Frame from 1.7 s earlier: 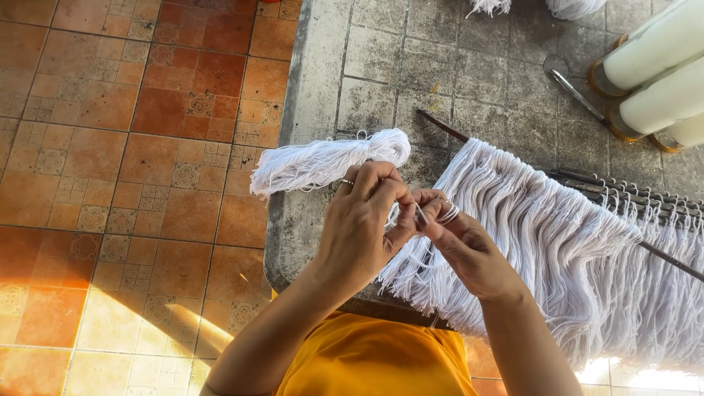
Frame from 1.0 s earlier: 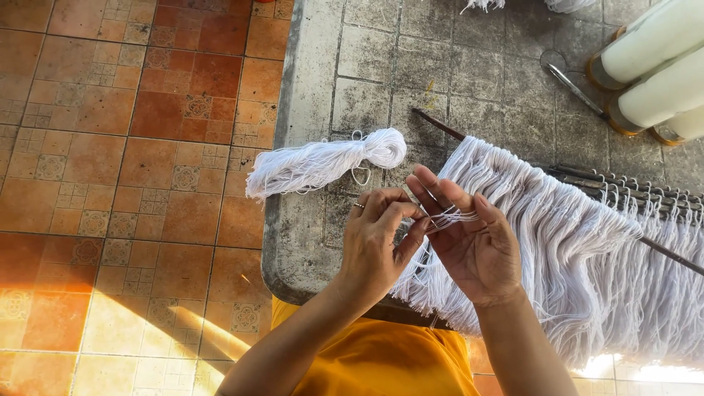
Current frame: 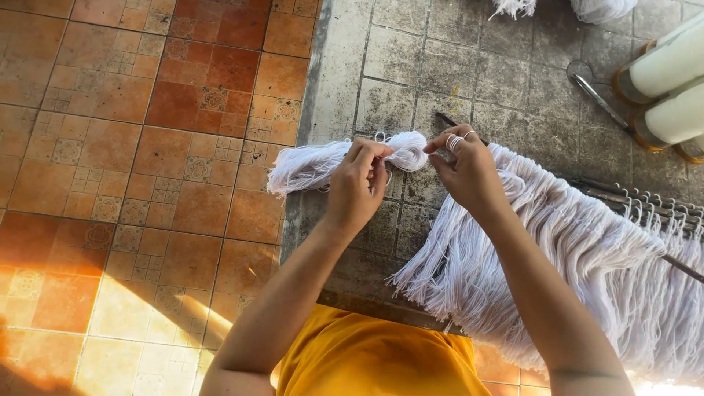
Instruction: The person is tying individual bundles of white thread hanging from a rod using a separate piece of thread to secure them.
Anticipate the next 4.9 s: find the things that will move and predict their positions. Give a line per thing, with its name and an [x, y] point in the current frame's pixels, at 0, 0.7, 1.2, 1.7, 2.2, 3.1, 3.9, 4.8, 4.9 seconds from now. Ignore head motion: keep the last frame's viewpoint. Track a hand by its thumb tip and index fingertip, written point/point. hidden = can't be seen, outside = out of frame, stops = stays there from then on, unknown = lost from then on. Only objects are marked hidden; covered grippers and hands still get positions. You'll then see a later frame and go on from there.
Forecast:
bunch of white thread strands: [454, 144] [426, 151] [534, 324] [520, 234] [504, 230] [506, 227] [495, 230] [479, 227] [500, 224]
left hand: [379, 164]/[389, 156] [380, 159]/[389, 150] [383, 162]/[391, 146] [459, 221]/[478, 201] [454, 215]/[481, 206] [350, 217]/[347, 234] [341, 208]/[334, 206] [443, 223]/[444, 221] [469, 237]/[492, 216]
right hand: [433, 162]/[428, 155] [406, 152]/[405, 153] [475, 269]/[470, 272] [489, 261]/[496, 261] [472, 248]/[490, 255] [530, 188]/[543, 187] [517, 202]/[529, 201] [439, 245]/[442, 235] [454, 228]/[462, 218]

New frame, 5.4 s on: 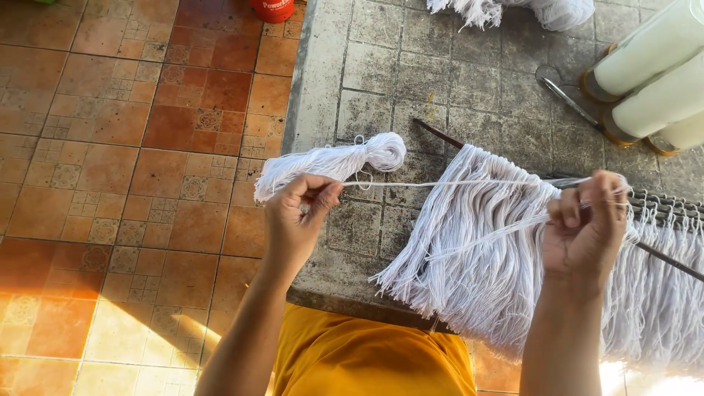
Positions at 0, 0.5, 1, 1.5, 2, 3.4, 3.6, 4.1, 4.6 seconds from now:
bunch of white thread strands: [517, 220] [465, 202] [443, 226] [463, 217] [464, 220] [431, 224] [447, 217] [441, 227] [455, 212]
left hand: [338, 194]/[337, 192] [412, 211]/[417, 209] [417, 221]/[421, 218] [435, 271]/[437, 266] [429, 214]/[424, 216] [391, 202]/[383, 193] [419, 221]/[416, 205] [429, 199]/[436, 198] [440, 230]/[415, 210]
right hand: [595, 178]/[603, 193] [421, 231]/[423, 208] [410, 241]/[414, 231] [445, 210]/[447, 209] [438, 228]/[441, 226] [434, 225]/[425, 235] [437, 225]/[420, 217] [462, 214]/[455, 237] [483, 198]/[443, 175]

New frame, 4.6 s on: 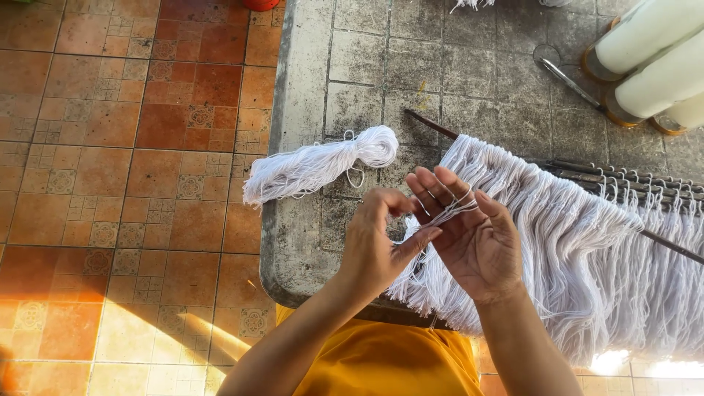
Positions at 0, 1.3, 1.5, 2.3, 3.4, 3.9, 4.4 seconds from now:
bunch of white thread strands: [449, 211] [403, 149] [419, 154] [459, 193] [418, 225] [392, 233] [430, 240]
left hand: [433, 232]/[407, 211] [347, 161]/[354, 154] [348, 160]/[354, 155] [417, 213]/[435, 190] [340, 242]/[336, 235] [320, 254]/[310, 253] [390, 256]/[406, 210]
right hand: [479, 195]/[436, 171] [375, 168]/[377, 162] [389, 176]/[389, 173] [429, 203]/[437, 200] [411, 248]/[441, 259] [374, 264]/[371, 249] [405, 234]/[405, 227]

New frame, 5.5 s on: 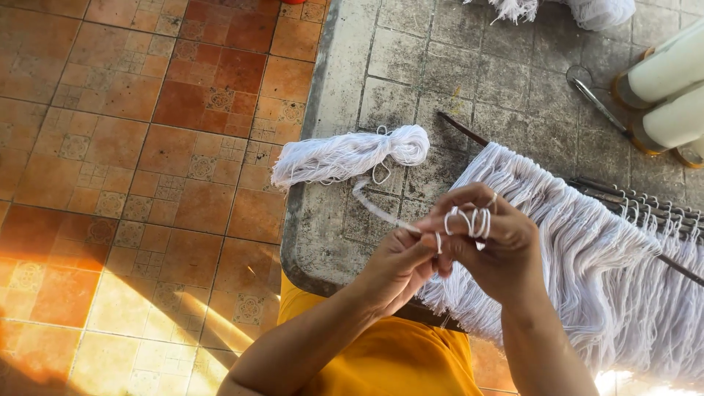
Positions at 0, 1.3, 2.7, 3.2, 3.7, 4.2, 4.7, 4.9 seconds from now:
bunch of white thread strands: [456, 224] [470, 216] [474, 213] [474, 223] [482, 216] [470, 199] [444, 183] [484, 292]
left hand: [438, 243]/[453, 242] [446, 214]/[445, 212] [444, 223]/[437, 222] [449, 207]/[452, 209] [470, 229]/[436, 193] [392, 177]/[385, 165] [375, 152]/[384, 152] [383, 157]/[386, 144]
right hand: [426, 236]/[424, 222] [453, 223]/[454, 223] [444, 224]/[441, 218] [506, 204]/[476, 200] [504, 195]/[472, 190] [517, 156]/[510, 169] [427, 205]/[422, 202] [459, 271]/[454, 269]

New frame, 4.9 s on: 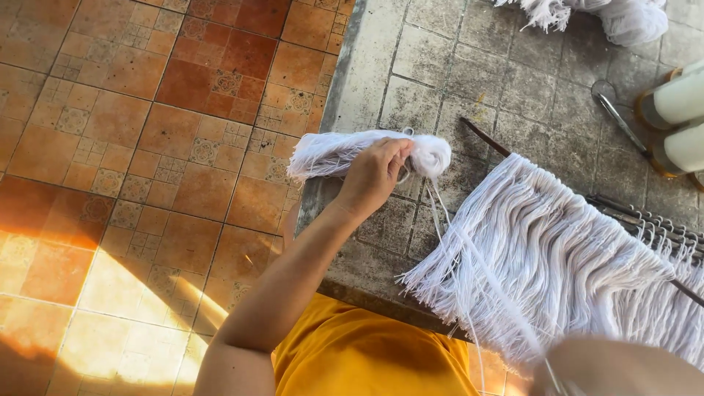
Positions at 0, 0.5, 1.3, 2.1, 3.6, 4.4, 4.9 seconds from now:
bunch of white thread strands: [506, 303] [494, 238] [468, 227] [546, 233] [513, 220] [498, 222] [487, 226]
left hand: [405, 156]/[409, 143] [434, 220]/[454, 202] [365, 222]/[359, 218] [376, 184]/[382, 188] [490, 249]/[479, 231] [477, 223]/[477, 225] [452, 205]/[451, 210]
right hand: [482, 280]/[475, 277] [516, 188]/[525, 180] [516, 209]/[502, 230] [585, 194]/[587, 203] [483, 215]/[487, 208] [491, 215]/[476, 222] [489, 219]/[477, 224]

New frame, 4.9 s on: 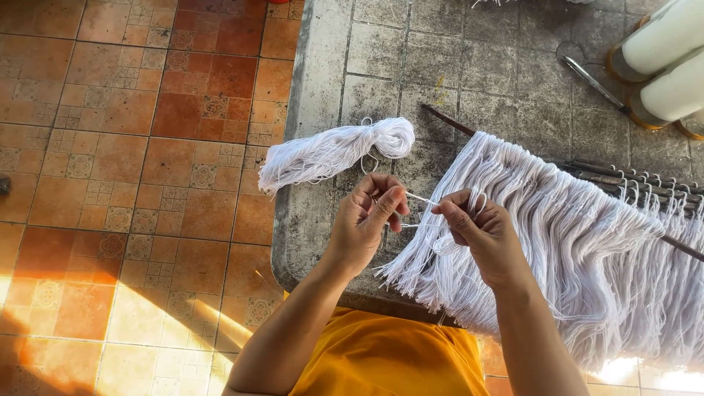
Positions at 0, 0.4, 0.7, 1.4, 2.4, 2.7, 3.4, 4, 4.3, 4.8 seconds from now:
bunch of white thread strands: [442, 209] [462, 204] [473, 203] [469, 205] [446, 207] [420, 134] [457, 317] [483, 214] [475, 213] [412, 206]
left hand: [400, 194]/[404, 199] [419, 197]/[420, 203] [427, 200]/[423, 204] [452, 220]/[443, 215] [369, 166]/[370, 171] [358, 152]/[365, 148] [368, 151]/[381, 139] [356, 214]/[371, 202] [321, 198]/[320, 192] [349, 206]/[341, 208]
right hand: [445, 202]/[436, 209] [424, 216]/[426, 212] [446, 207]/[446, 207] [498, 190]/[447, 158] [513, 132]/[500, 142] [394, 163]/[393, 143] [433, 224]/[427, 219] [507, 168]/[516, 166] [495, 171]/[498, 161] [392, 207]/[391, 219]

